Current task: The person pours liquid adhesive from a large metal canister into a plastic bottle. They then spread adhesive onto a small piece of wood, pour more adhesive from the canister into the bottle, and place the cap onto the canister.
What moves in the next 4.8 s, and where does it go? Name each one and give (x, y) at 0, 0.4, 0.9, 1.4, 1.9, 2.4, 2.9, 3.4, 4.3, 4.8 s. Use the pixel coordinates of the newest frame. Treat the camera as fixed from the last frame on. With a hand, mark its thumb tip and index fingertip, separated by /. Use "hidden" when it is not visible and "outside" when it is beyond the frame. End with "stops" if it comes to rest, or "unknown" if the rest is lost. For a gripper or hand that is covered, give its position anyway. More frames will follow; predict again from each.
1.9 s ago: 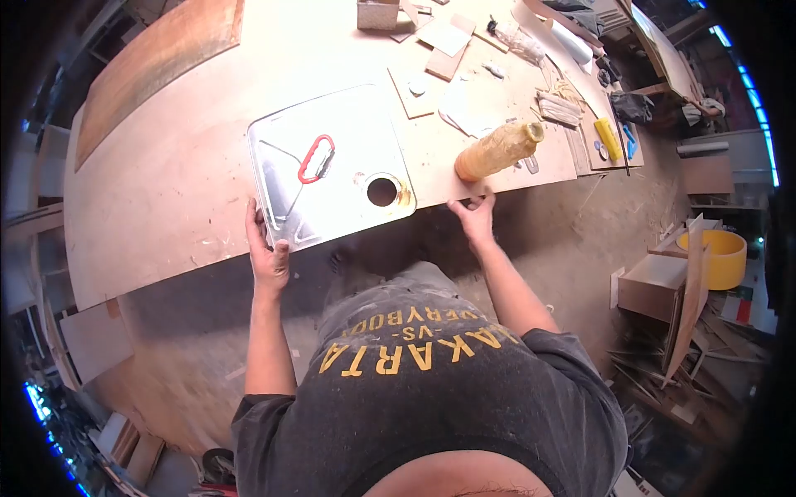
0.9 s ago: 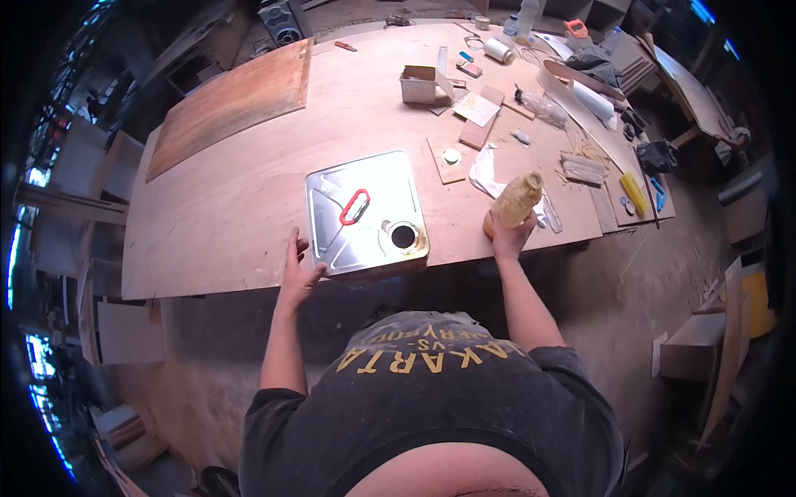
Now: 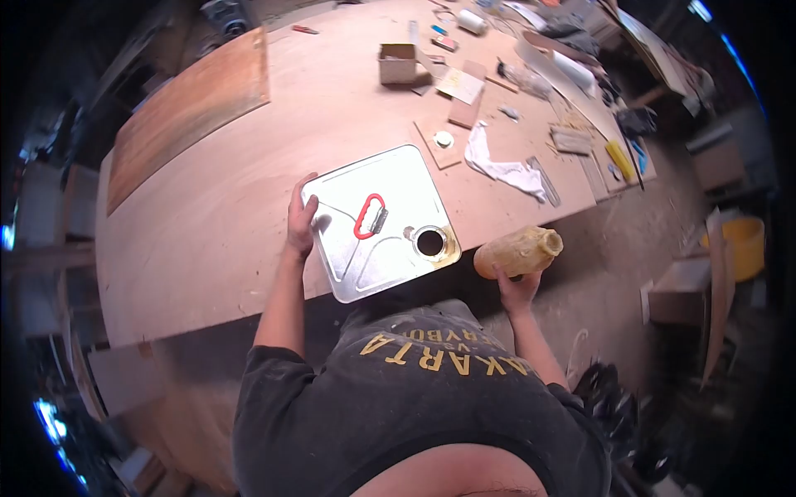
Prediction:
square metal canister with red handle: (382, 222) (391, 210) (401, 212) (402, 213) (398, 207) (369, 218) (363, 211) (377, 212) (384, 201) (427, 184)
glue-crusted yellowish plastic bottle: (515, 253) (497, 302) (506, 320) (518, 333) (509, 318) (513, 317) (509, 301) (498, 298) (433, 278) (445, 286)
left hand: (306, 194)/(314, 178) (328, 156)/(339, 150) (385, 186)/(377, 156) (394, 184)/(397, 149) (395, 176)/(390, 135) (346, 186)/(325, 153) (289, 181)/(298, 171) (310, 186)/(314, 173) (308, 164)/(326, 151) (384, 116)/(395, 107)
right hand: (495, 265)/(528, 245) (473, 312)/(505, 300) (481, 329)/(517, 313) (498, 341)/(530, 329) (486, 327)/(520, 314) (493, 325)/(526, 312) (489, 312)/(520, 292) (481, 311)/(507, 289) (426, 300)/(433, 259) (439, 306)/(449, 273)

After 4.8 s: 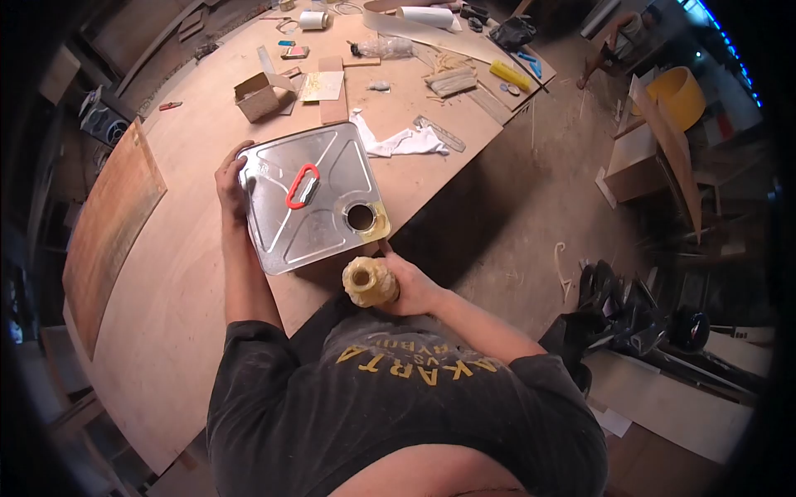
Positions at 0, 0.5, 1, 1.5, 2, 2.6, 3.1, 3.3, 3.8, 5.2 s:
square metal canister with red handle: (312, 196) (317, 207) (323, 211) (331, 220) (341, 227) (347, 228) (351, 227) (353, 227) (354, 225) (357, 219)
glue-crusted yellowish plastic bottle: (369, 282) (391, 281) (425, 275) (429, 263) (430, 262) (429, 263) (428, 262) (426, 261) stops
left hand: (242, 159)/(252, 143) (262, 176)/(252, 153) (268, 180)/(257, 156) (278, 192)/(263, 167) (286, 196)/(270, 172) (293, 197)/(276, 172) (299, 193)/(281, 170) stops
right hand: (377, 302)/(367, 268) (388, 300)/(382, 268) (421, 296)/(431, 264) (429, 282)/(439, 253) (429, 280)/(440, 252) (429, 280)/(439, 253) (427, 278)/(439, 252) (425, 277)/(438, 252) (423, 274)/(435, 249) (421, 271)/(434, 246)

